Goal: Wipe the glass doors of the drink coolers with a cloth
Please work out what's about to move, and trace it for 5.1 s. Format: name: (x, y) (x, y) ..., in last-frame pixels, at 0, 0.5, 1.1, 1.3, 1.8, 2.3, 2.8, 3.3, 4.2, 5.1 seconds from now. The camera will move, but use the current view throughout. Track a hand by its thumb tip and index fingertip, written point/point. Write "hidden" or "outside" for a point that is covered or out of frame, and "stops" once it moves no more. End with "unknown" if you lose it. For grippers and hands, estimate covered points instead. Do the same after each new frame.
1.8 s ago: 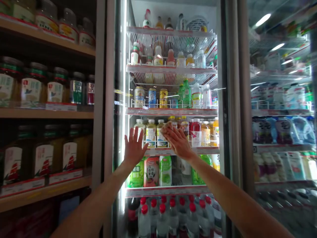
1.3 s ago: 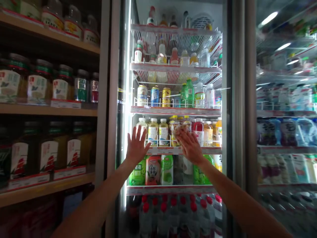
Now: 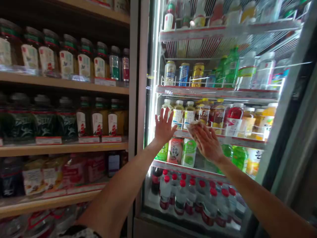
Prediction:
small brownish cloth: (195, 130) (206, 120) (197, 116) (160, 98) (168, 97) (198, 114) (192, 106) (184, 99) (187, 105) (190, 116)
left hand: (176, 125)/(172, 112) (216, 127)/(211, 113) (198, 124)/(203, 114) (173, 102)/(169, 91) (176, 103)/(171, 89) (196, 121)/(204, 110) (193, 115)/(200, 104) (187, 109)/(191, 98) (190, 112)/(196, 102) (191, 123)/(197, 114)
right hand: (200, 137)/(197, 125) (205, 137)/(209, 122) (216, 133)/(220, 120) (228, 123)/(241, 109) (228, 123)/(240, 110) stops

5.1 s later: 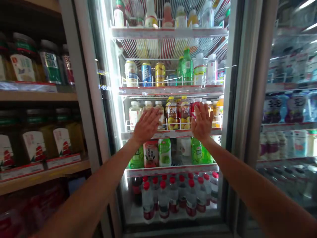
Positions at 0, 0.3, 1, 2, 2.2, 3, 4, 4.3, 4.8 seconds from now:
small brownish cloth: (155, 116) (147, 113) (132, 109) (143, 108) (166, 120) (146, 123) (156, 128) (138, 119) (157, 114)
left hand: (156, 124)/(161, 114) (152, 121)/(154, 109) (145, 116)/(144, 103) (152, 118)/(151, 105) (166, 129)/(171, 120) (151, 131)/(151, 119) (156, 136)/(163, 127) (146, 127)/(146, 115) (157, 123)/(162, 111)

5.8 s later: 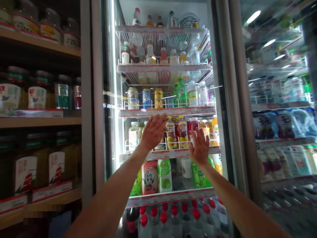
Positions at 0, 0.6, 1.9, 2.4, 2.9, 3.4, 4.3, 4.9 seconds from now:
small brownish cloth: (160, 122) (131, 126) (135, 149) (122, 145) (165, 138) (168, 140) (170, 147) (205, 141)
left hand: (162, 129)/(166, 119) (143, 134)/(141, 122) (143, 158)/(144, 147) (132, 153)/(130, 141) (166, 151)/(166, 135) (146, 152)/(142, 140) stops
right hand: (190, 142)/(192, 130) (190, 142)/(191, 130) (191, 142)/(191, 130) (191, 142)/(192, 130) (180, 148)/(178, 135) (167, 150)/(163, 140) (175, 157)/(170, 145) (198, 149)/(199, 138)

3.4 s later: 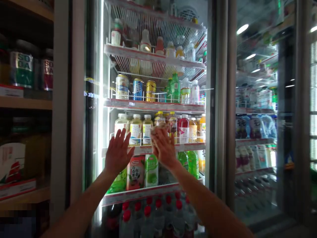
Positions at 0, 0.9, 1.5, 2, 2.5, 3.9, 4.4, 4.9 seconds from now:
small brownish cloth: (158, 135) (160, 143) (194, 138) (207, 142) (209, 146) (199, 160) (178, 169) (178, 186)
right hand: (157, 146)/(154, 135) (164, 152)/(160, 141) (187, 145)/(189, 135) (197, 146)/(205, 136) (199, 150)/(208, 141) (190, 169)/(197, 158) (181, 182)/(180, 170) (181, 192)/(180, 181)

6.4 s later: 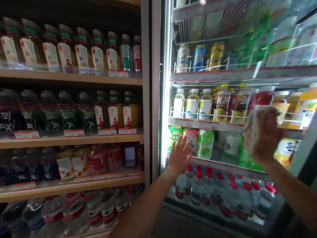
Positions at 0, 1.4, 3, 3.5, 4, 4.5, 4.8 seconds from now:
small brownish cloth: hidden hidden hidden hidden (233, 124) outside (236, 100)
left hand: (190, 155)/(190, 141) (191, 148)/(188, 133) (202, 135)/(198, 121) (200, 136)/(198, 122) (197, 136)/(196, 122) (208, 113)/(209, 99) (214, 109)/(217, 95)

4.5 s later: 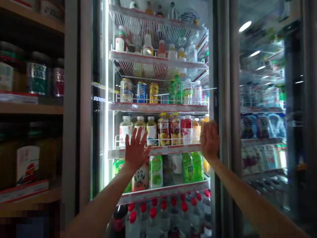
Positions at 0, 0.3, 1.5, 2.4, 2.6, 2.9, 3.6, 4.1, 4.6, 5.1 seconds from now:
small brownish cloth: (209, 130) (168, 130) (127, 116) (115, 118) (152, 131) (146, 136) (100, 134) (143, 157) (144, 160) (122, 146)
left hand: (150, 144)/(148, 130) (154, 140)/(154, 127) (141, 123)/(136, 108) (133, 126)/(128, 113) (147, 137)/(151, 124) (142, 144)/(146, 132) (121, 140)/(115, 127) (139, 168)/(143, 155) (143, 169)/(145, 155) (138, 159)/(137, 146)
right hand: (198, 137)/(199, 126) (167, 142)/(166, 129) (182, 144)/(184, 132) stops

